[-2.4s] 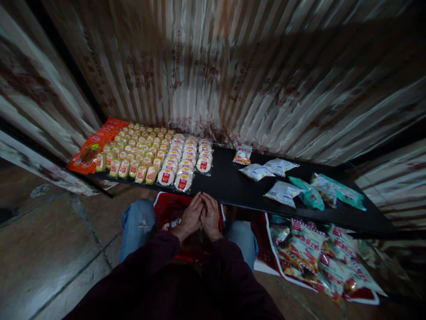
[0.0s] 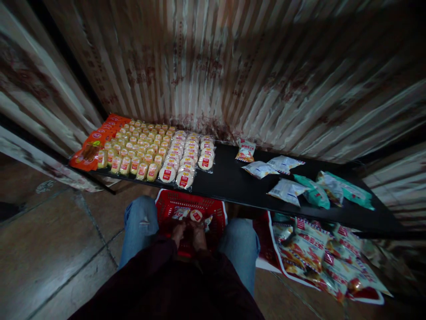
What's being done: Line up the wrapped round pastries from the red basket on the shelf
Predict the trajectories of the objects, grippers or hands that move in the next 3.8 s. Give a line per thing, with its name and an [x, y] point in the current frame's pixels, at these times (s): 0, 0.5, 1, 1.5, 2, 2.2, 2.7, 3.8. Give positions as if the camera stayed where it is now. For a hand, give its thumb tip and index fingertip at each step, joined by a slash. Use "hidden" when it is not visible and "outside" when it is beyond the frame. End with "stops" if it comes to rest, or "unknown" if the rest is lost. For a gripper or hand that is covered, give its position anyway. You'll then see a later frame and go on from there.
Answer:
round white wrapped pastry with red label: [196, 215] [196, 215] [194, 219] [194, 218] [193, 223] [193, 222] [196, 219] [200, 218]
left hand: [185, 224]/[188, 226] [187, 231]/[189, 223] [186, 226]/[187, 221] [187, 231]/[187, 224] [190, 224]/[187, 225] [190, 223]/[186, 224] [191, 222]/[188, 222] [195, 223]/[195, 219]

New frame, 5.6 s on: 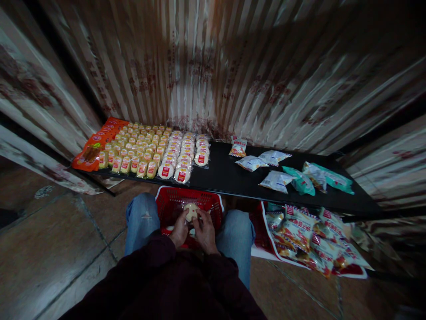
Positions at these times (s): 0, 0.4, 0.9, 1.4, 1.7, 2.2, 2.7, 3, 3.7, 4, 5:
round white wrapped pastry with red label: [191, 212] [192, 211] [196, 210] [197, 208] [200, 204] [203, 191] [205, 174] [205, 170] [203, 168] [203, 166] [201, 157]
left hand: [189, 208]/[194, 210] [188, 207]/[196, 209] [195, 214]/[192, 207] [196, 213]/[193, 205] [196, 209]/[194, 203] [196, 198]/[197, 191] [199, 187]/[200, 176] [201, 184]/[202, 171] [201, 185]/[203, 170] [201, 186]/[205, 171] [208, 174]/[209, 160]
right hand: [197, 218]/[195, 211] [189, 222]/[194, 209] [198, 217]/[196, 210] [204, 213]/[201, 207] [205, 209]/[204, 203] [208, 197]/[209, 190] [210, 179]/[210, 174] [211, 174]/[210, 170] [210, 171]/[209, 169] [209, 171]/[209, 168] [210, 150]/[209, 150]

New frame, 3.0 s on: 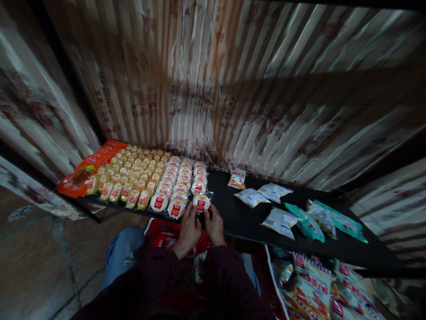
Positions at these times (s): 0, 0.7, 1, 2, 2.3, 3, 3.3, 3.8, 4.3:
round white wrapped pastry with red label: [201, 204] [199, 200] [198, 198] [197, 187] stops
left hand: [195, 221]/[197, 205] [196, 221]/[198, 203] [195, 222]/[200, 204] [204, 207]/[205, 192] [202, 208]/[205, 192] [199, 208]/[206, 192] [202, 209]/[207, 194] [182, 210]/[183, 195] [172, 205]/[171, 192]
right hand: [207, 209]/[207, 203] [206, 205]/[206, 201] [205, 204]/[205, 200] [207, 181]/[206, 179] [210, 176]/[210, 175] [208, 166]/[204, 165] [210, 170]/[210, 169] [185, 187]/[186, 178] [175, 190]/[175, 182]

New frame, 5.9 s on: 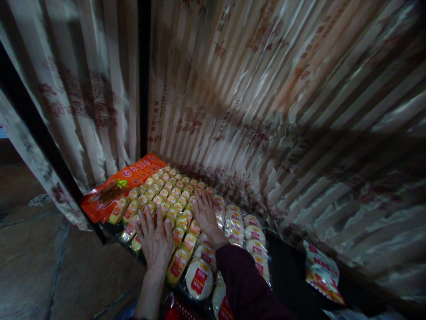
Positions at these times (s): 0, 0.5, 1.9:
left hand: [166, 221]/[159, 205] [161, 218]/[154, 203] [185, 229]/[180, 213]
right hand: [195, 201]/[195, 191] [196, 199]/[197, 191] [215, 239]/[215, 222]

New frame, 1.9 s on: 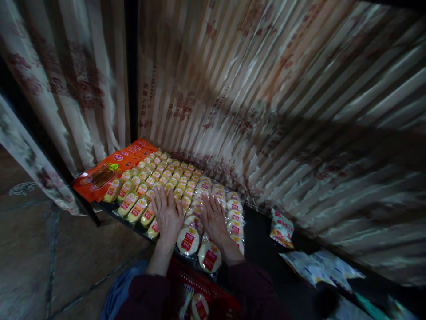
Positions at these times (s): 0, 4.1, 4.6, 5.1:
round white wrapped pastry with red label: [200, 308] [200, 308] [202, 309] [207, 318]

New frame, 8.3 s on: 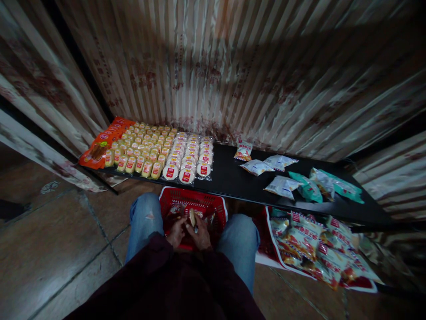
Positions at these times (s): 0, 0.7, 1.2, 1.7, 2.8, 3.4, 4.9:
round white wrapped pastry with red label: [192, 218] [195, 217] [195, 216] [198, 211] [206, 192] [206, 178] [204, 174]
left hand: [186, 218]/[188, 217] [191, 221]/[190, 216] [194, 221]/[190, 213] [192, 218]/[190, 212] [197, 207]/[201, 196] [197, 192]/[200, 181] [199, 192]/[204, 181]
right hand: [188, 226]/[192, 214] [200, 219]/[198, 216] [202, 218]/[203, 213] [204, 216]/[207, 209] [212, 200]/[211, 193] [211, 187]/[211, 179] [206, 184]/[206, 175]

